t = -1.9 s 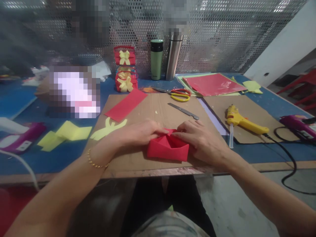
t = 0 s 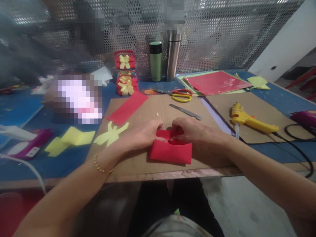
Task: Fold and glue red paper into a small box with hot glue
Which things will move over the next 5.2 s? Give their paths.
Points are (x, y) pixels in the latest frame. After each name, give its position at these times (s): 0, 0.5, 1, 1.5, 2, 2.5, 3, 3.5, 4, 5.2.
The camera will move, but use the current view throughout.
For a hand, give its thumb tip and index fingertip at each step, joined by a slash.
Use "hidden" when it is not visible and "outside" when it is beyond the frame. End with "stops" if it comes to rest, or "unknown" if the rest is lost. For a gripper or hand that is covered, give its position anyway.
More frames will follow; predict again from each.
folded red paper box: (171, 148) (174, 147) (174, 148) (174, 149) (175, 148) (175, 147) (176, 148) (176, 147) (176, 148) (176, 151)
left hand: (164, 139)/(157, 136) (167, 138)/(163, 136) (164, 134)/(166, 136) (164, 134)/(165, 137) (157, 133)/(156, 137) (152, 133)/(154, 135) (152, 135)/(152, 138) (156, 134)/(158, 138) (163, 135)/(163, 142) (162, 144)/(168, 144)
right hand: (172, 139)/(174, 136) (174, 133)/(176, 136) (184, 127)/(178, 129) (179, 131)/(176, 133) (177, 133)/(179, 135) (177, 132)/(179, 135) (177, 132)/(177, 135) (177, 132)/(178, 136) (180, 136)/(181, 140) (178, 142)/(182, 145)

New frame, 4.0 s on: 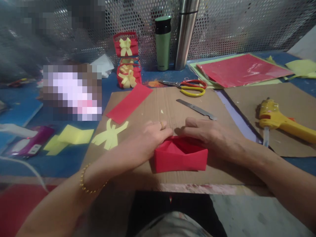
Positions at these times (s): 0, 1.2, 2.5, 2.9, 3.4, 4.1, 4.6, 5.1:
folded red paper box: (181, 155) (181, 159) (182, 159) (183, 158) (171, 136) (167, 131) (168, 135) (170, 139)
left hand: (167, 139)/(167, 146) (164, 148)/(172, 148) (163, 143)/(159, 145) (163, 148)/(157, 148) (168, 121)/(159, 128) (161, 119)/(161, 121) (165, 123)/(163, 126) (166, 124)/(166, 119)
right hand: (187, 140)/(188, 145) (185, 148)/(188, 151) (185, 142)/(189, 145) (185, 147)/(190, 144) (174, 119)/(181, 119) (174, 112)/(181, 119) (171, 125)/(180, 126) (163, 127)/(173, 130)

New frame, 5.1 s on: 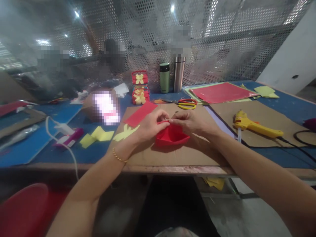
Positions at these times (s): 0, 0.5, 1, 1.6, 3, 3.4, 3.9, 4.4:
folded red paper box: (172, 134) (173, 125) (173, 125) (174, 126) (173, 131) (173, 133) (173, 136) (173, 138)
left hand: (169, 124)/(169, 121) (163, 115)/(164, 116) (161, 112)/(163, 115) (164, 115)/(163, 118) (170, 119)/(168, 124) (172, 122)/(169, 126) (171, 127)/(171, 129) (168, 130)/(169, 131)
right hand: (166, 122)/(174, 128) (173, 113)/(177, 120) (173, 114)/(176, 120) (173, 115)/(180, 122) (171, 118)/(177, 124) (171, 123)/(173, 127) (175, 128)/(175, 130) (174, 129)/(175, 131)

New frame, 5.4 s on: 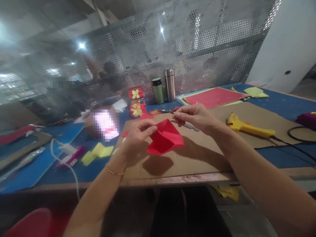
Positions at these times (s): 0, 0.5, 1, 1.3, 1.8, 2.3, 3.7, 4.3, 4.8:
folded red paper box: (165, 138) (165, 135) (160, 127) (159, 128) (159, 129) (161, 130) (161, 133) (161, 138) (162, 139)
left hand: (159, 128)/(157, 130) (153, 126)/(154, 127) (148, 121)/(150, 122) (150, 121)/(151, 123) (151, 121)/(151, 125) (153, 123)/(153, 127) (157, 128)/(157, 133) (161, 130)/(161, 137) (162, 132)/(162, 138)
right hand: (172, 115)/(175, 121) (172, 121)/(176, 129) (171, 124)/(172, 126) (169, 128)/(172, 130) (168, 130)/(174, 131) (171, 123)/(174, 123) (164, 133)/(161, 134) (164, 139)/(161, 138) (164, 139)/(167, 140)

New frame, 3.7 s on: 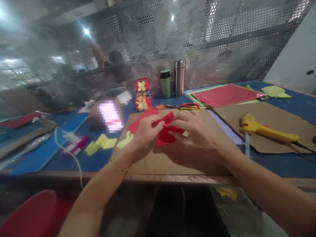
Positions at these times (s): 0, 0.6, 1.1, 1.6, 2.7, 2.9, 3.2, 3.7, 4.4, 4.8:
left hand: (163, 123)/(163, 128) (168, 125)/(168, 133) (169, 127)/(169, 134) unknown
right hand: (172, 129)/(169, 130) (171, 135)/(167, 134) (171, 135)/(174, 137) (173, 129)/(173, 134) (187, 131)/(191, 136) (193, 133)/(195, 136) (192, 132)/(190, 137) (178, 134)/(179, 135) (179, 132)/(185, 135) (179, 130)/(186, 131)

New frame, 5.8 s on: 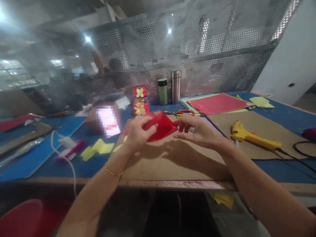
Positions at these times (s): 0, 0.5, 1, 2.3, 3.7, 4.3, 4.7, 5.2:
folded red paper box: (160, 127) (162, 132) (164, 134) (162, 140) (163, 142) (169, 134) (171, 128) (173, 138)
left hand: (157, 126)/(157, 126) (160, 130)/(161, 133) (163, 132)/(161, 135) (165, 139)/(161, 144) (168, 139)/(160, 146) (156, 122)/(159, 119) (162, 131)/(162, 133) (164, 143)/(171, 142)
right hand: (172, 134)/(175, 131) (174, 132)/(172, 131) (173, 132)/(183, 134) (169, 142)/(173, 142) (168, 138)/(168, 140) (174, 132)/(177, 132) (179, 131)/(176, 126) (173, 136)/(175, 132)

